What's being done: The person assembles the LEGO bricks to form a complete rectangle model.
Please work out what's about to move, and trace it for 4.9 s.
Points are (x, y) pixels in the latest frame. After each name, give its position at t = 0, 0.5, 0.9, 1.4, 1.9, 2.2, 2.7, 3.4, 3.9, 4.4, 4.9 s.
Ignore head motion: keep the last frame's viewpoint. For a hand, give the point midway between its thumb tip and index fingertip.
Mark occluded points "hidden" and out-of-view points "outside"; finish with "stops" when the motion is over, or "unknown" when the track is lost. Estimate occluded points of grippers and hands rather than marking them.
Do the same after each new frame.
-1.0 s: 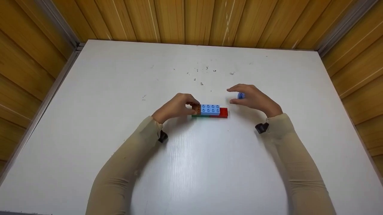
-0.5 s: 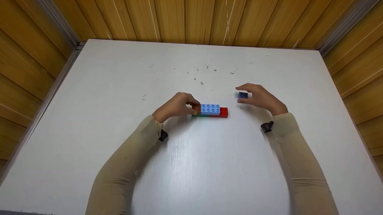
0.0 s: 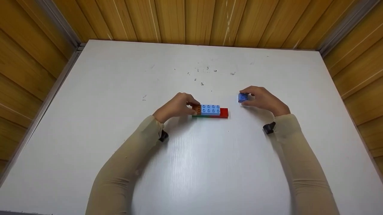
small blue square brick: (243, 97) (242, 98) (242, 99) (239, 100) (236, 101) (234, 101) (230, 104) (226, 107) stops
right hand: (245, 100) (246, 100) (245, 101) (242, 102) (240, 103) (238, 104) (233, 106) (229, 110) (227, 112) stops

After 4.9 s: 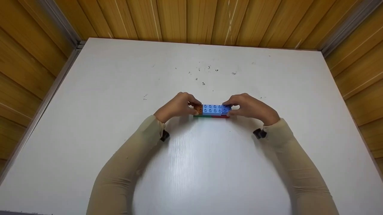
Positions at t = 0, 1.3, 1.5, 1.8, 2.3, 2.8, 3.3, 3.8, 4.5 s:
small blue square brick: (226, 109) (226, 110) (227, 110) (227, 110) (227, 108) (227, 101) (226, 93) (226, 90) (227, 89)
multicolored LEGO brick assembly: (212, 111) (212, 111) (212, 111) (212, 111) (212, 110) (212, 104) (212, 96) (212, 92) (213, 93)
left hand: (203, 111) (203, 112) (203, 112) (202, 112) (203, 109) (202, 101) (201, 92) stops
right hand: (229, 113) (228, 114) (228, 114) (227, 114) (228, 111) (229, 102) (229, 94) (229, 89) (229, 90)

